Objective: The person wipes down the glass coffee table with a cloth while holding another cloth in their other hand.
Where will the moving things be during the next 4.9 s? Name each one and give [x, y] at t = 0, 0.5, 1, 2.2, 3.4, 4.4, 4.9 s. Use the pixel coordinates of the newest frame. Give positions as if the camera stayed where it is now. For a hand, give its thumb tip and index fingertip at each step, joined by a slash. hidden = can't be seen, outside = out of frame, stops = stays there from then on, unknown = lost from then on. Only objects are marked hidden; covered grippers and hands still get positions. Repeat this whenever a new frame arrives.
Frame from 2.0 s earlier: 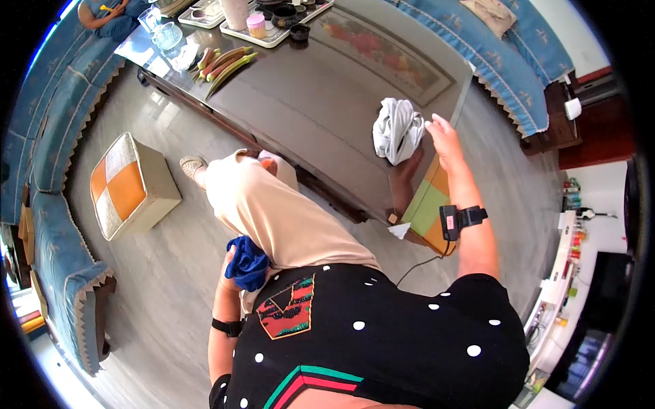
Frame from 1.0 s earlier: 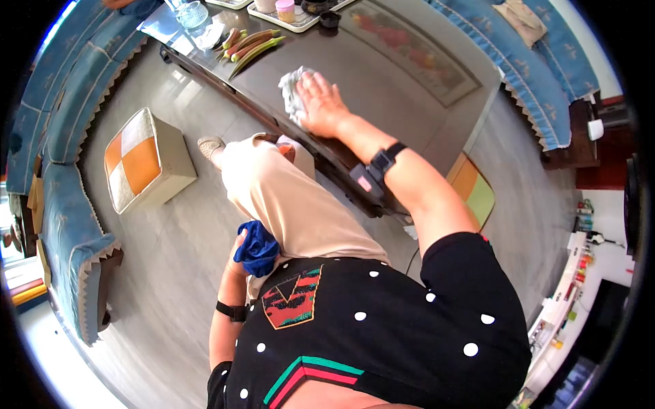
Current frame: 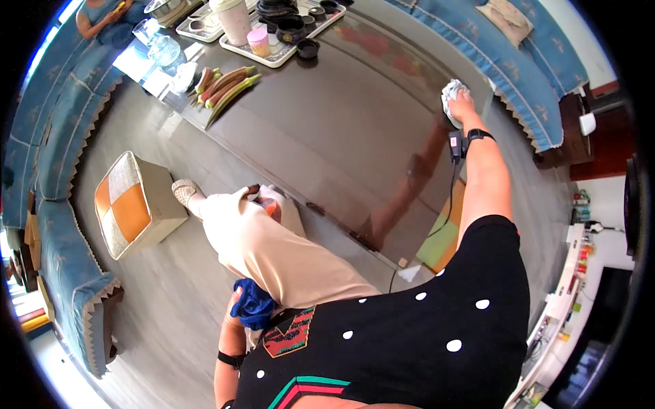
light gray cloth: [453, 99] [361, 44] [334, 42] [282, 93] [219, 136] [387, 105] [249, 143]
right hand: [447, 97]/[460, 88] [354, 47]/[364, 32] [332, 47]/[328, 32] [277, 104]/[280, 84] [228, 155]/[223, 136] [379, 109]/[388, 91] [251, 167]/[248, 139]

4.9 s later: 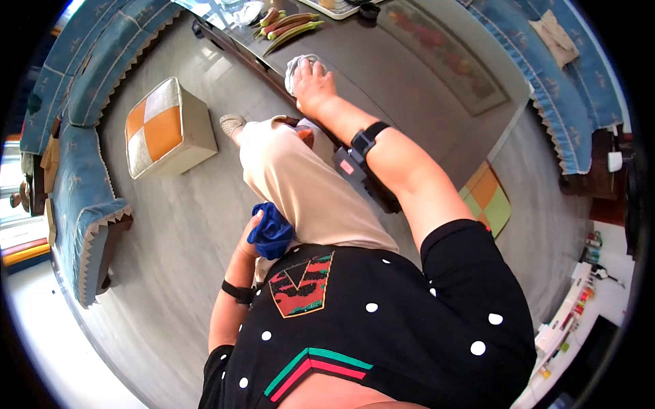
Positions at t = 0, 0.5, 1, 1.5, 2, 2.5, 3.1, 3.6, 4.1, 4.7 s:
light gray cloth: [301, 74] [381, 153] [410, 157] [497, 128] [479, 176] [476, 183] [512, 126] [466, 156] [507, 104] [522, 83]
left hand: [256, 211]/[278, 209] [257, 216]/[280, 216] [254, 212]/[279, 208] [252, 208]/[277, 204] [256, 203]/[284, 203] [269, 207]/[291, 200] [267, 210]/[286, 201] [273, 202]/[294, 202] [266, 205]/[282, 205] unknown
right hand: [299, 95]/[302, 71] [381, 164]/[382, 149] [398, 183]/[408, 152] [488, 129]/[499, 121] [472, 170]/[482, 171] [474, 171]/[474, 173] [511, 122]/[513, 128] [464, 171]/[477, 150] [506, 116]/[508, 106] [518, 86]/[522, 81]

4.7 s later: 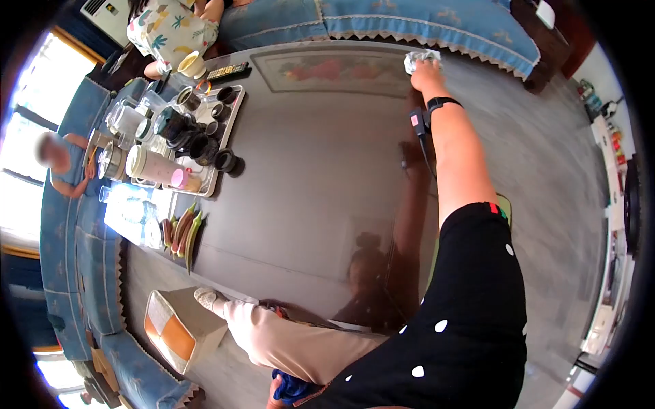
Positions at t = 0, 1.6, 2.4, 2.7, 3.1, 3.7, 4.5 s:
light gray cloth: [421, 62] [418, 68] [437, 83] [448, 137] [441, 275] [395, 236] [437, 96]
right hand: [418, 72]/[419, 60] [420, 78]/[415, 67] [438, 89]/[444, 82] [445, 136]/[454, 136] [439, 272]/[442, 261] [410, 258]/[402, 237] [439, 102]/[442, 91]

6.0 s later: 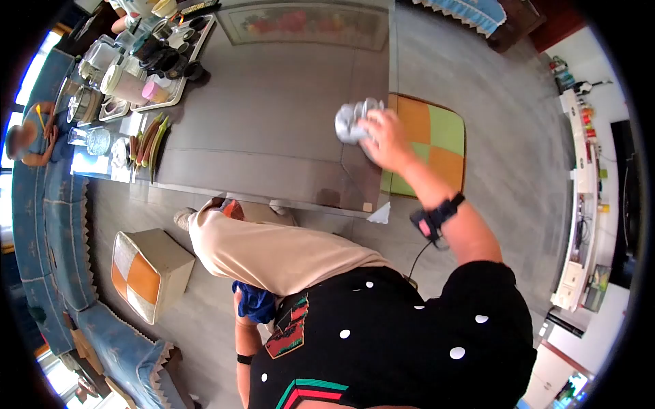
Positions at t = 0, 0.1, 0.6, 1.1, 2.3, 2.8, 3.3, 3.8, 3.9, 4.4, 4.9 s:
light gray cloth: [356, 121] [363, 83] [397, 98] [390, 186] [334, 174] [300, 211] [304, 207] [195, 197] [177, 193] [163, 193] [296, 211]
dark blue cloth: [255, 303] [255, 303] [255, 300] [257, 300] [258, 302] [260, 304] [258, 307] [251, 316] stops
left hand: [236, 292]/[253, 273] [235, 292]/[253, 274] [233, 288]/[251, 272] [235, 290]/[255, 274] [236, 292]/[254, 276] [237, 294]/[254, 285] [240, 298]/[253, 291] [236, 308]/[249, 299] stops
right hand: [364, 140]/[362, 123] [369, 99]/[370, 84] [386, 94]/[392, 98] [377, 190]/[387, 176] [346, 194]/[341, 166] [327, 219]/[304, 205] [319, 208]/[300, 199] [205, 197]/[192, 192] [185, 194]/[176, 188] [172, 190]/[167, 187] [321, 217]/[289, 206]

